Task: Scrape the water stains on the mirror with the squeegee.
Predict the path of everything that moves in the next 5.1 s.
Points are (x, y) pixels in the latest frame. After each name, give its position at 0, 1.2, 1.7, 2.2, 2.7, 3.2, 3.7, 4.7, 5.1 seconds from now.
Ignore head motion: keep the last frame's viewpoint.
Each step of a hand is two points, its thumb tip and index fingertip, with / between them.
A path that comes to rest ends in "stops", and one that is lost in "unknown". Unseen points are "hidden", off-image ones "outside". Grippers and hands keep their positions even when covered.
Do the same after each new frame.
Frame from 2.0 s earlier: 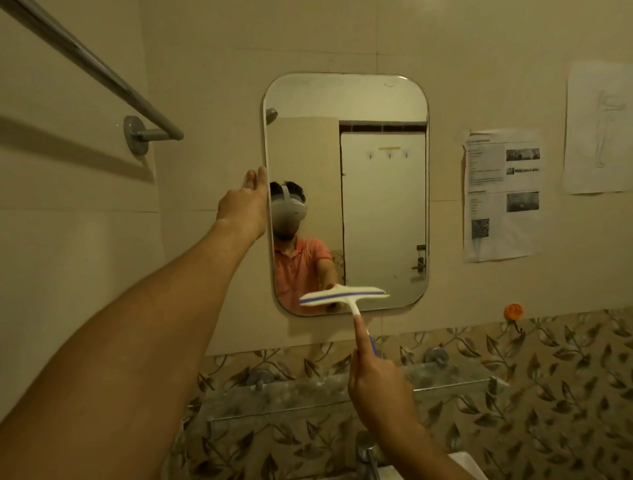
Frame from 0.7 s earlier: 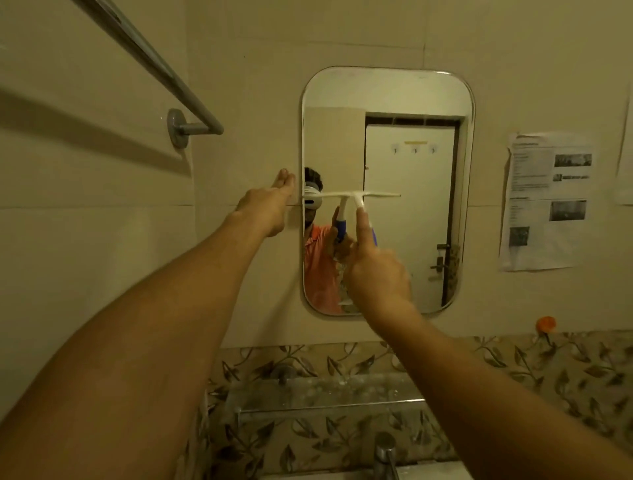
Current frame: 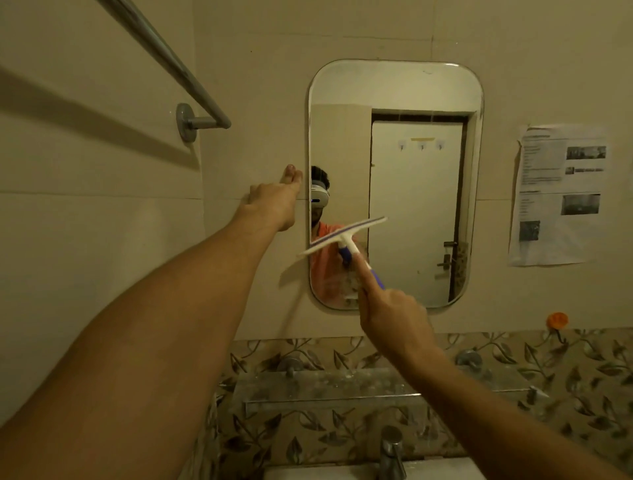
white squeegee with blue grip: (352, 248) (420, 310) (365, 275) (398, 297) (435, 311) (450, 291) (480, 271) (399, 305) (352, 283)
left hand: (271, 211)/(298, 169) (329, 200)/(298, 172) (325, 215)/(300, 169) (321, 216)/(301, 169) (322, 215)/(301, 169) (323, 218)/(313, 161) (321, 219)/(328, 172) stops
right hand: (362, 293)/(364, 248) (461, 359)/(445, 317) (405, 300)/(382, 269) (456, 338)/(422, 300) (482, 355)/(461, 315) (483, 349)/(479, 297) (467, 304)/(490, 275) (405, 355)/(415, 313) (369, 335)/(365, 287)

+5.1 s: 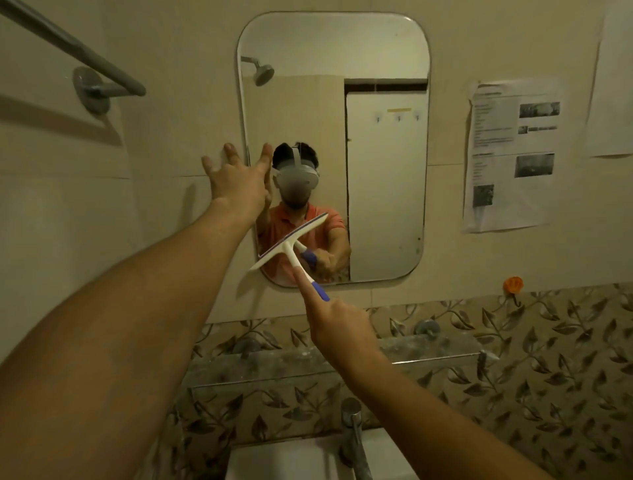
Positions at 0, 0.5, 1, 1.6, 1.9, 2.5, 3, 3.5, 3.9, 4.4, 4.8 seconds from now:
white squeegee with blue grip: (294, 259) (314, 300) (284, 252) (383, 303) (410, 227) (391, 20) (379, 157) (376, 290) (367, 181) (320, 107) (320, 226)
left hand: (268, 190)/(267, 141) (264, 191)/(260, 131) (266, 192)/(241, 126) (269, 192)/(240, 119) (265, 191)/(237, 121) (260, 203)/(238, 121) (263, 204)/(246, 126) (268, 204)/(244, 127) (260, 208)/(239, 125) (252, 209)/(233, 136) (252, 207)/(232, 136)
right hand: (315, 311)/(305, 263) (339, 358)/(331, 311) (318, 303)/(294, 255) (402, 364)/(404, 305) (411, 279)/(422, 234) (384, 41)/outside (372, 199)/(392, 155) (371, 335)/(388, 295) (362, 227)/(377, 183) (318, 156)/(330, 93) (320, 288)/(329, 234)

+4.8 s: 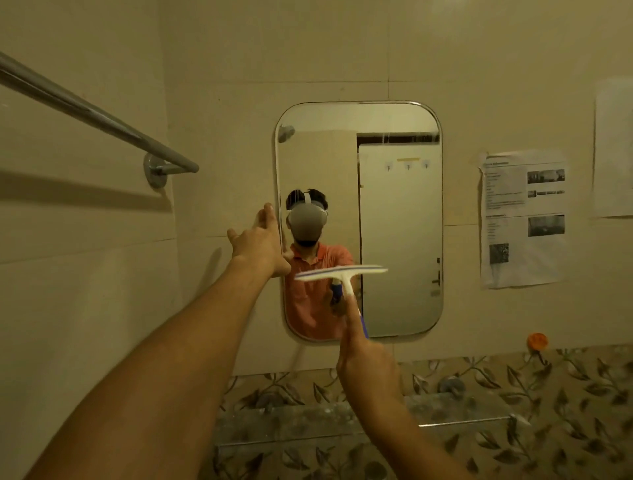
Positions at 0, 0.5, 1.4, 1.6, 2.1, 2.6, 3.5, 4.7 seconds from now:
white squeegee with blue grip: (347, 287) (377, 356) (415, 156) (412, 213) (406, 377) (369, 165) (373, 355) (332, 289)
left hand: (282, 265)/(267, 203) (285, 268)/(274, 200) (293, 267)/(276, 197) (291, 266)/(276, 198) (289, 270)/(278, 203) (284, 269)/(277, 203) (283, 262)/(277, 205) (267, 267)/(261, 196)
right hand: (347, 346)/(356, 296) (378, 391)/(381, 343) (408, 178)/(420, 140) (406, 244)/(420, 204) (403, 408)/(408, 368) (362, 190)/(376, 150) (369, 396)/(381, 349) (336, 349)/(340, 293)

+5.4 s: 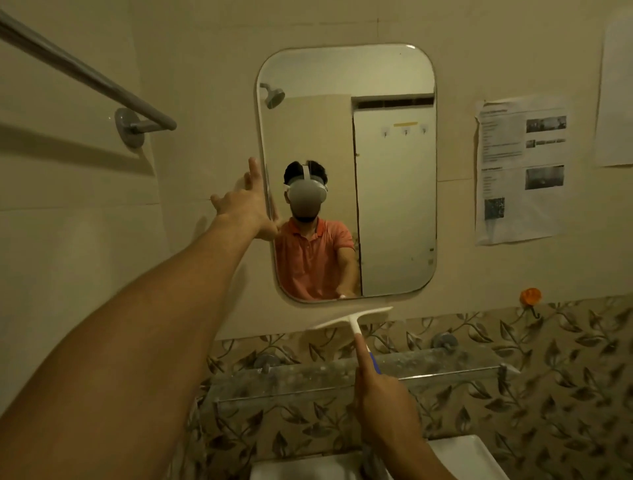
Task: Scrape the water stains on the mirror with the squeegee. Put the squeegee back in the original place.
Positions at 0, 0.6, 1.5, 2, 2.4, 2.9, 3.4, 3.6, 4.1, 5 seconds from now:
white squeegee with blue grip: (356, 329) (438, 291) (586, 281) outside outside outside outside outside outside outside
left hand: (275, 232)/(253, 159) (292, 213)/(257, 160) (595, 289)/(593, 318) outside outside outside outside outside outside outside
right hand: (363, 381)/(368, 329) (434, 331)/(455, 291) (598, 317)/(599, 314) outside outside outside outside outside outside outside

